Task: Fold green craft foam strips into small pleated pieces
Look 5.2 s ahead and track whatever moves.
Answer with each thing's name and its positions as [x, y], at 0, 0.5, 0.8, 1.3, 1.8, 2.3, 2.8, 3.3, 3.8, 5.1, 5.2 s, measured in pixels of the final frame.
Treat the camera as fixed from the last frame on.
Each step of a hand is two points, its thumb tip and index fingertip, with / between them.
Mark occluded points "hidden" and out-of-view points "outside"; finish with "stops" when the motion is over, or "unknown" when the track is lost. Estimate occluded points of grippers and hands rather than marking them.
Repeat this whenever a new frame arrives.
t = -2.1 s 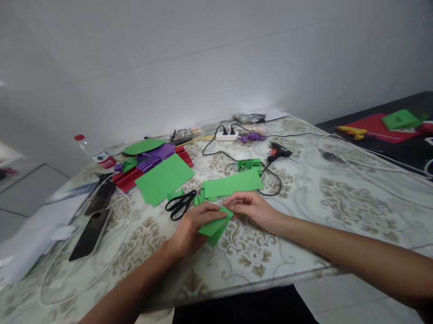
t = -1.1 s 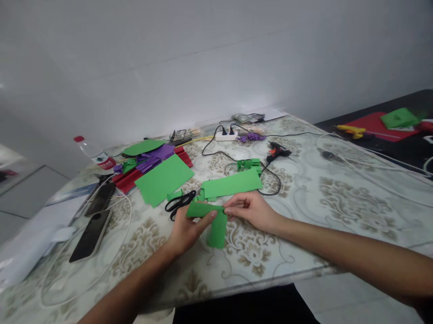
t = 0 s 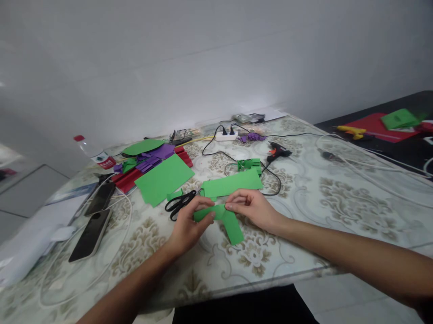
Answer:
green craft foam strip: [223, 218] [224, 218] [223, 217] [231, 227] [229, 229] [221, 215] [221, 206] [223, 203] [222, 205] [223, 216] [223, 216]
left hand: [214, 213]/[213, 207] [213, 212]/[214, 208] [212, 213]/[210, 202] [211, 213]/[216, 215] [215, 210]/[214, 219] [206, 203]/[205, 212] [208, 203]/[206, 212] [210, 205]/[207, 208] [210, 206]/[208, 208] [217, 212]/[217, 222] [217, 212]/[218, 223]
right hand: [225, 207]/[226, 204] [225, 207]/[225, 204] [225, 209]/[225, 203] [227, 210]/[231, 208] [228, 209]/[226, 210] [223, 225]/[220, 202] [226, 208]/[224, 197] [226, 213]/[223, 199] [225, 210]/[222, 204] [228, 213]/[220, 214] [228, 213]/[221, 215]

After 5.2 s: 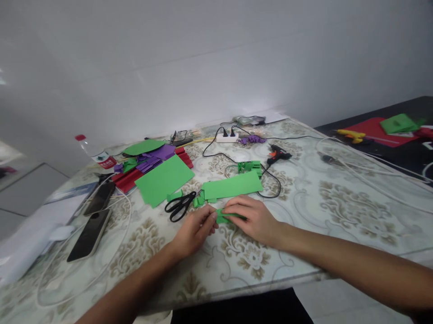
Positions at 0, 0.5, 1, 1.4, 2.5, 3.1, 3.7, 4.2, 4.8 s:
green craft foam strip: [223, 217] [224, 219] [226, 220] [229, 222] [223, 228] [226, 227] [225, 226] [228, 234] [230, 238]
left hand: [217, 214]/[217, 225] [218, 216]/[216, 229] [217, 217]/[215, 225] [214, 216]/[215, 214] [222, 217]/[216, 226] [223, 223]/[216, 223] [222, 230]/[218, 221] [218, 225]/[223, 217] [219, 222]/[221, 222]
right hand: [227, 215]/[221, 216] [228, 215]/[221, 217] [227, 215]/[223, 215] [224, 214]/[224, 211] [223, 223]/[221, 222] [223, 219]/[222, 222] [223, 219]/[222, 220] [224, 221]/[225, 223] [227, 222]/[228, 224]

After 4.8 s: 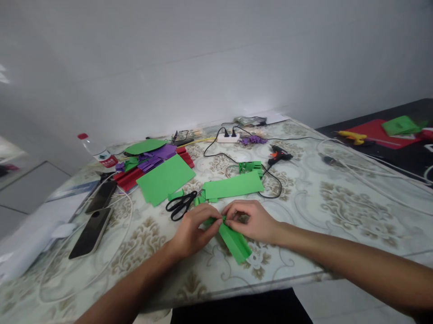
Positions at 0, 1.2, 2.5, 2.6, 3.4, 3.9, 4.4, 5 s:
green craft foam strip: [232, 238] [224, 238] [221, 236] [221, 236] [223, 237] [223, 238] [228, 243] [228, 242]
right hand: [228, 223]/[229, 224] [224, 220]/[226, 216] [228, 224]/[226, 216] [228, 224]/[226, 216] [229, 225]/[225, 218] [230, 225]/[226, 219] [225, 223]/[225, 222] [225, 232]/[225, 220]

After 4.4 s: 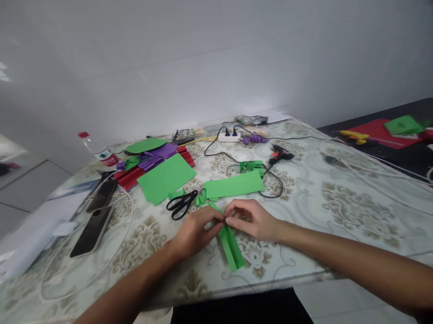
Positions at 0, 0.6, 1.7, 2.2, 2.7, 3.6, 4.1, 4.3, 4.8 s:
green craft foam strip: [229, 241] [229, 240] [230, 241] [233, 237] [234, 237] [236, 231] [231, 225] [231, 223] [229, 216]
left hand: [223, 223]/[224, 223] [223, 223]/[224, 223] [223, 223]/[223, 224] [222, 223]/[223, 223] [223, 224]/[224, 223] [215, 232]/[231, 219] [218, 221]/[222, 209] [218, 220]/[220, 208] [221, 225]/[222, 206]
right hand: [226, 221]/[226, 220] [226, 231]/[226, 219] [232, 233]/[224, 219] [234, 227]/[225, 220] [230, 226]/[227, 223] [227, 222]/[227, 214] [227, 224]/[227, 216] [227, 219]/[229, 215] [228, 218]/[229, 217]

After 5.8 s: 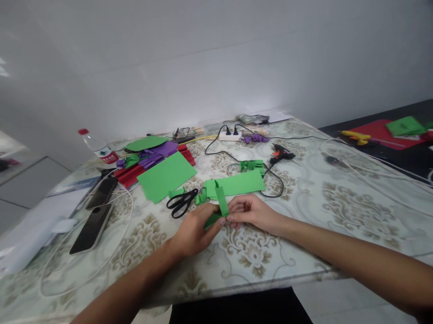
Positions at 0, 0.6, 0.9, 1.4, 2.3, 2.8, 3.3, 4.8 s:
green craft foam strip: [221, 205] [217, 202] [217, 201] [219, 203] [222, 227] [225, 233] [228, 227] [230, 228]
left hand: [222, 220]/[222, 219] [222, 219]/[223, 217] [222, 216]/[222, 218] [222, 216]/[217, 215] [217, 218]/[218, 208] [223, 222]/[223, 220] [217, 214]/[217, 215] [220, 216]/[223, 217]
right hand: [228, 220]/[226, 214] [227, 219]/[226, 215] [228, 220]/[227, 215] [228, 224]/[226, 218] [227, 220]/[228, 219] [227, 225]/[228, 223] [226, 220]/[233, 214] [227, 212]/[226, 212]

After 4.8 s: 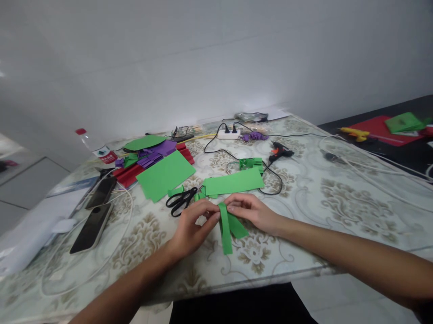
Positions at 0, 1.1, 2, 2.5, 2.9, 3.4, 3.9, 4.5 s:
green craft foam strip: [229, 226] [221, 232] [222, 231] [222, 233] [226, 232] stops
right hand: [226, 210]/[224, 210] [227, 223]/[224, 218] [229, 222]/[226, 219] stops

